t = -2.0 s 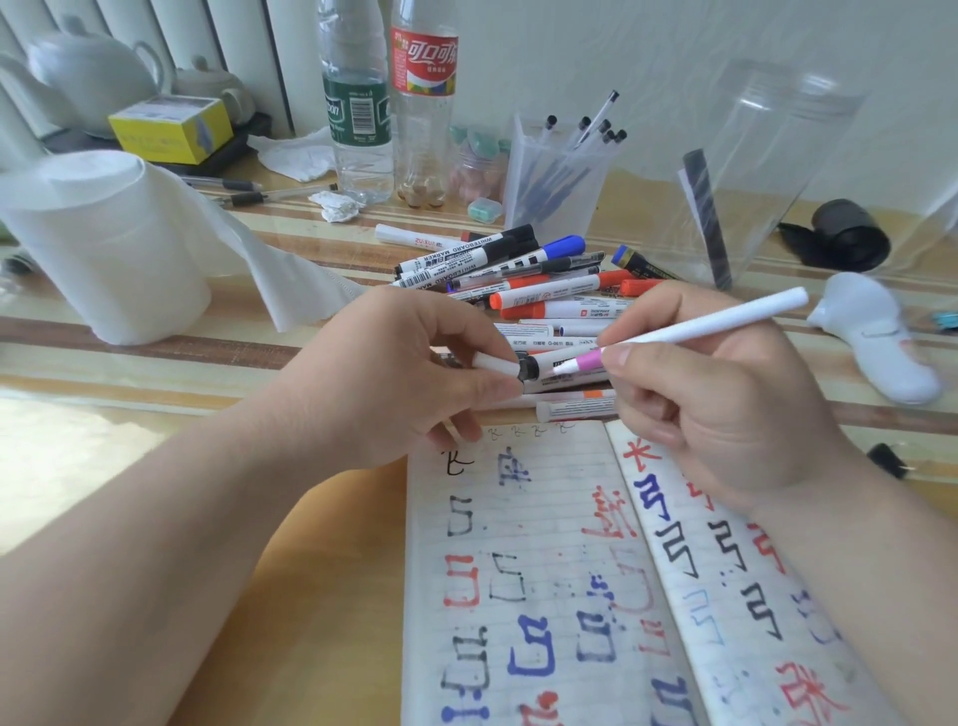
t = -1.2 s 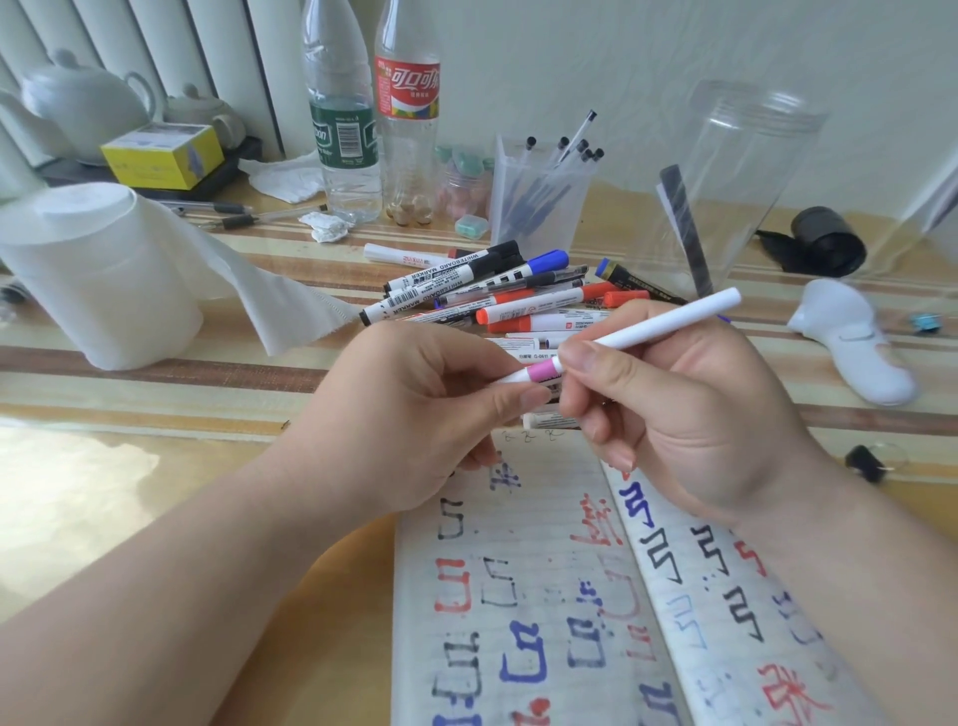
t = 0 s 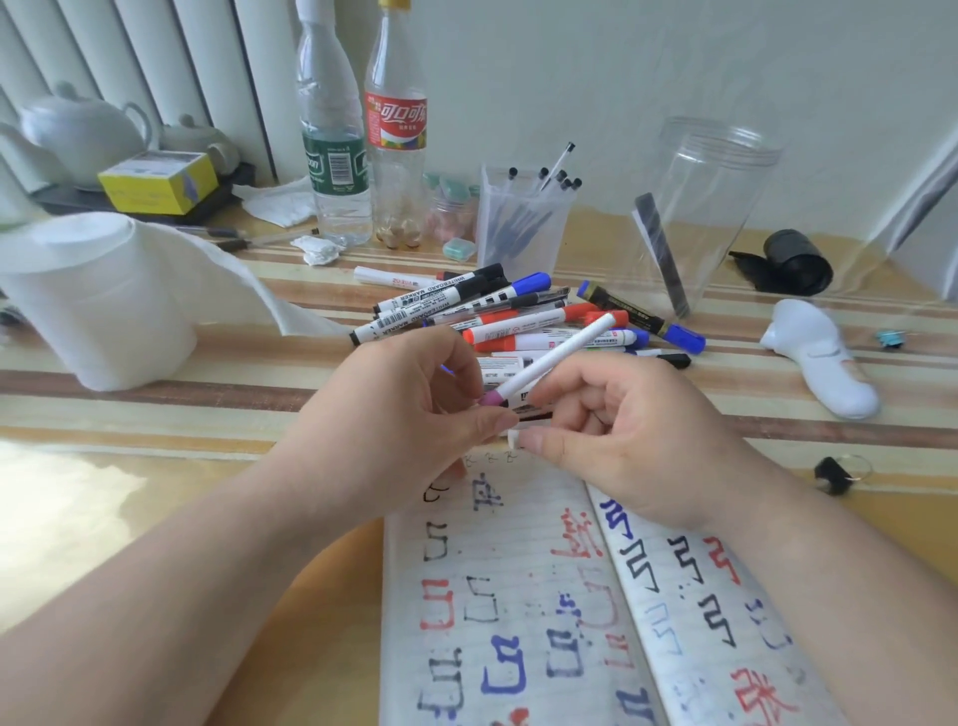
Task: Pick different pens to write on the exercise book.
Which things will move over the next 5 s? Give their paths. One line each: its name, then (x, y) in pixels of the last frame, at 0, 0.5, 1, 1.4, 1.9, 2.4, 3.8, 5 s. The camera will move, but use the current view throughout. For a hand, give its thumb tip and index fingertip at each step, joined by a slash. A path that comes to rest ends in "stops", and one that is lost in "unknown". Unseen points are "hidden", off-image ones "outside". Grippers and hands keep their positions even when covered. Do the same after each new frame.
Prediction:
slim white marker with pink band: (546, 362) (505, 400) outside hidden hidden hidden hidden hidden
left hand: (515, 411)/(479, 390) (465, 462)/(444, 433) unknown
right hand: (518, 434)/(530, 405) (496, 390)/(501, 418) outside unknown

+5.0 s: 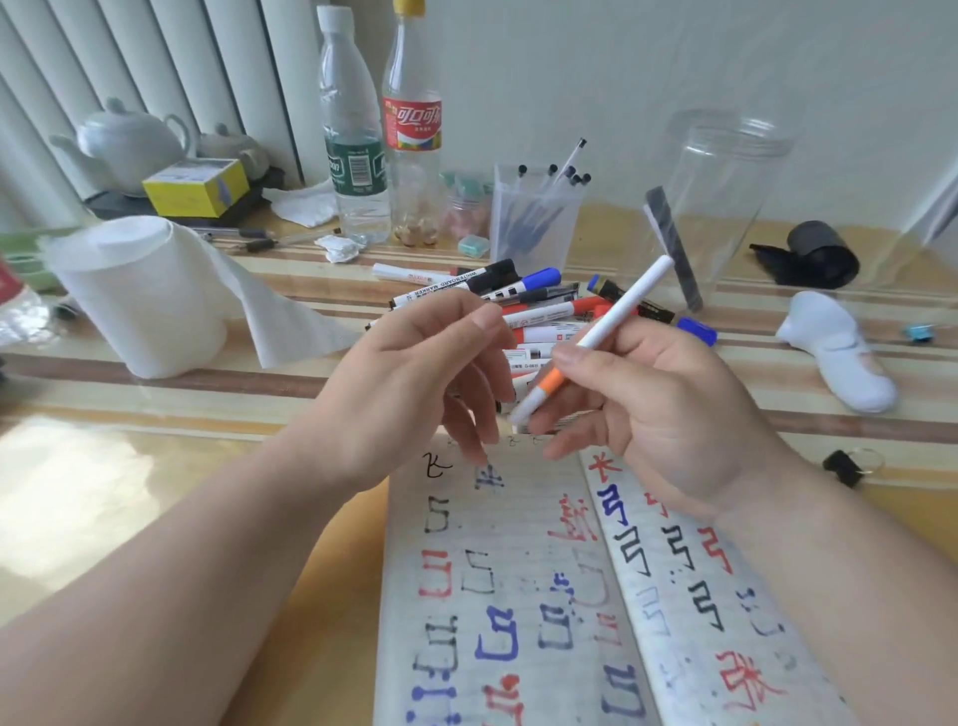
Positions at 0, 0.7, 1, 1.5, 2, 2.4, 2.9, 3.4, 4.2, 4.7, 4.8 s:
slim white marker with orange band: (593, 341) (614, 338) (615, 318) (570, 388) (567, 394) (568, 398) (571, 393) (649, 337) (633, 343) (618, 319) (609, 311)
white cap of orange marker: (525, 409) hidden hidden hidden hidden hidden hidden (494, 385) (521, 377) (527, 357) (524, 350)
left hand: (490, 316)/(499, 359) (522, 350)/(501, 401) (463, 305)/(415, 381) (485, 335)/(458, 385) (492, 346)/(462, 392) (498, 354)/(468, 398) (494, 353)/(472, 399) (511, 391)/(507, 397) (528, 382)/(529, 401) (542, 362)/(548, 374) (546, 361)/(545, 364)
right hand: (554, 356)/(544, 366) (572, 320)/(556, 347) (581, 297)/(564, 322) (519, 422)/(515, 422) (513, 423)/(516, 430) (526, 432)/(523, 437) (516, 426)/(521, 434) (587, 355)/(590, 359) (577, 352)/(572, 359) (562, 329)/(557, 341) (576, 314)/(564, 319)

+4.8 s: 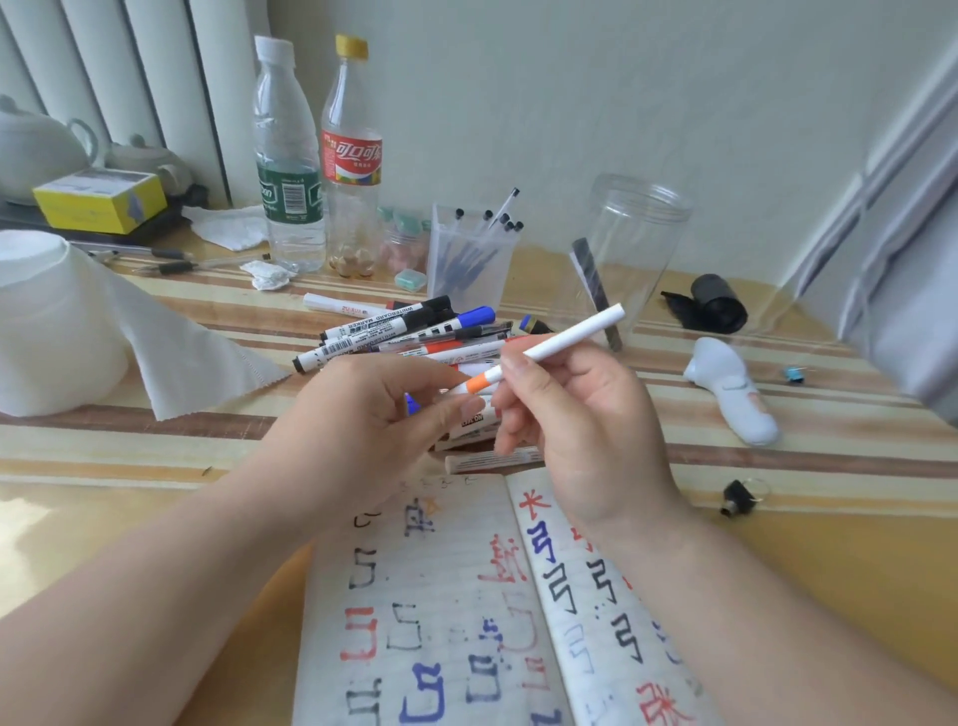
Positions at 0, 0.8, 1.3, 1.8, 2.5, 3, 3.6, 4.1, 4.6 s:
slim white marker with orange band: (539, 352) (611, 270) (599, 291) stops
black whiteboard marker: (457, 418) (457, 418) (476, 405) (478, 389) (558, 402) (588, 387) (505, 445) (495, 448) (495, 445)
white cap of orange marker: (458, 391) (525, 286) hidden hidden hidden hidden hidden hidden hidden
black marker cap: hidden (538, 393) (538, 388) (453, 373) (449, 398) (401, 420) (398, 463) stops
left hand: (479, 402)/(479, 404) (465, 392)/(451, 323) (459, 413)/(462, 364) (456, 376)/(467, 371) (472, 405)/(491, 401) (487, 433)/(480, 375) (472, 574)/(458, 481) (467, 575)/(447, 490) (467, 577)/(450, 490)
right hand: (508, 357)/(497, 362) (597, 265)/(593, 267) (667, 142)/(692, 113) (494, 425)/(471, 366) (506, 381)/(508, 386) (558, 357)/(573, 383) (472, 474)/(492, 463) (467, 472)/(484, 465) (480, 467)/(483, 455)

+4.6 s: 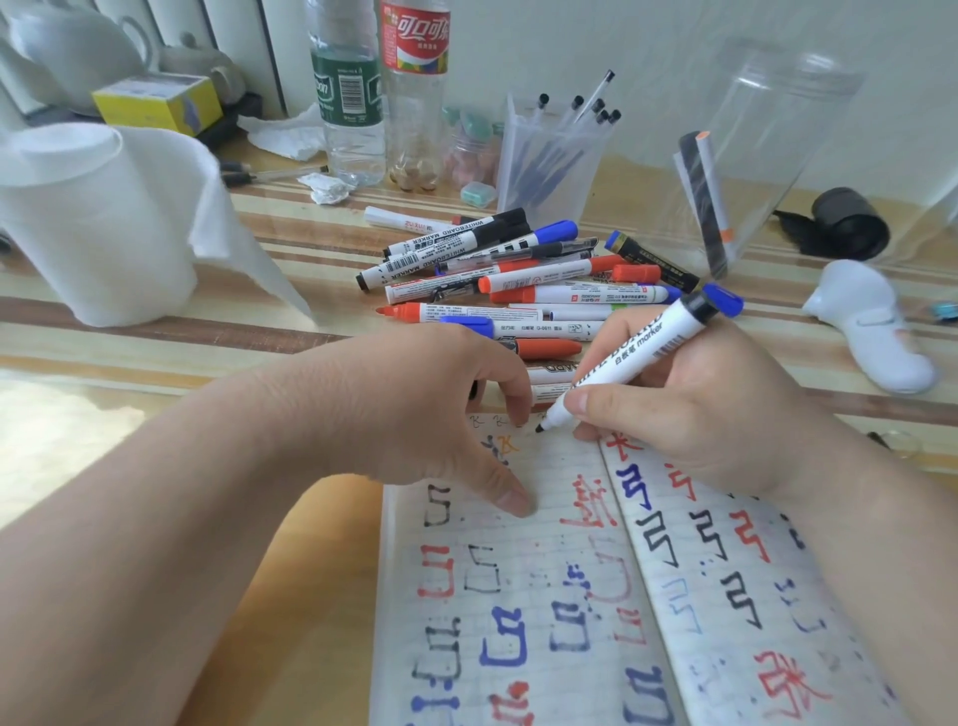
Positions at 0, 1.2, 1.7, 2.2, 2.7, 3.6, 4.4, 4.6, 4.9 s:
black whiteboard marker: (629, 359) (704, 311) (640, 338) (681, 306) (694, 305) (680, 261) outside (706, 192) (706, 192)
black marker cap: (474, 391) (511, 355) (516, 362) (558, 311) (575, 303) (571, 304) (765, 50) (659, 231) (659, 231)
left hand: (552, 515)/(529, 421) (574, 481)/(581, 301) (533, 400)/(578, 330) (561, 315)/(580, 285) (573, 278)/(579, 346) (568, 344)/(556, 282) (585, 354)/(575, 346) (580, 352)/(572, 347) (513, 329)/(530, 337)
right hand: (572, 397)/(573, 384) (640, 325)/(639, 329) (573, 346)/(586, 344) (623, 303)/(609, 307) (652, 301)/(633, 303) (676, 251)/(655, 268) outside (815, 16)/outside (622, 335)/(613, 327)

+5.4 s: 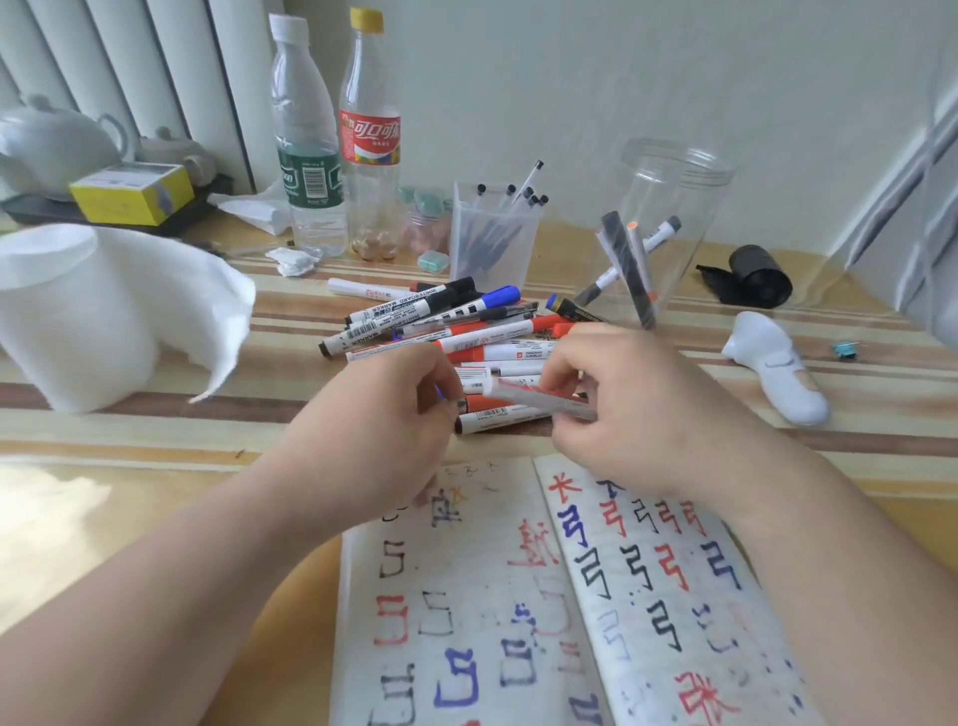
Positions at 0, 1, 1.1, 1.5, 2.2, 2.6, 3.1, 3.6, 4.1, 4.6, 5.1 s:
red whiteboard marker: (542, 398) (516, 375) (577, 334) (575, 419) (545, 425) (549, 425) (547, 438) (549, 425) (562, 414) (594, 355) (533, 375)
red marker cap: hidden hidden hidden (503, 404) (508, 404) (510, 404) (511, 404) (499, 406) (486, 409) stops
left hand: (441, 396)/(453, 405) (515, 377)/(457, 455) (510, 386)/(443, 459) (493, 392)/(498, 449) (507, 392)/(512, 451) (505, 397)/(516, 448) (506, 401)/(514, 447) (509, 400)/(517, 449) (513, 423)/(502, 458) (528, 432)/(480, 447) (534, 420)/(496, 445)
right hand: (560, 409)/(547, 395) (515, 352)/(514, 386) (578, 296)/(583, 333) (571, 414)/(555, 428) (529, 439)/(530, 441) (529, 440)/(530, 442) (532, 455)/(532, 462) (536, 437)/(536, 444) (546, 432)/(555, 437) (566, 371)/(569, 373) (517, 373)/(550, 413)

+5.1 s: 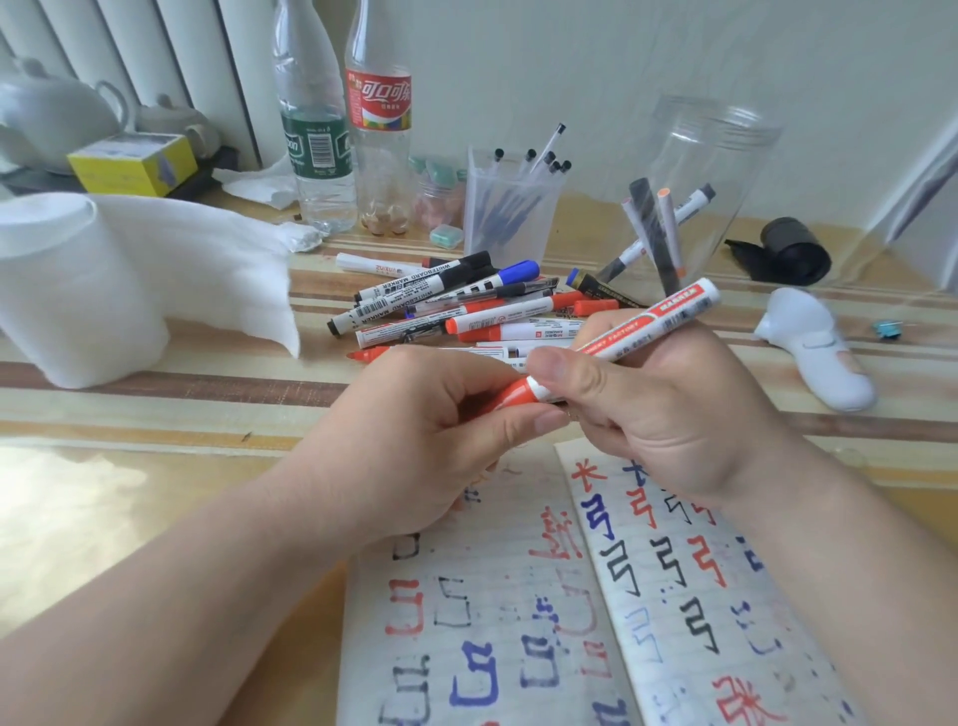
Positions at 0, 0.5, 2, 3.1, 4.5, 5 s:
open exercise book: (596, 587) (596, 587) (596, 587) (596, 587) (596, 587) (638, 638)
left hand: (561, 403)/(517, 430) (555, 390)/(475, 433) unknown
right hand: (543, 352)/(580, 396) (598, 326)/(595, 339) unknown

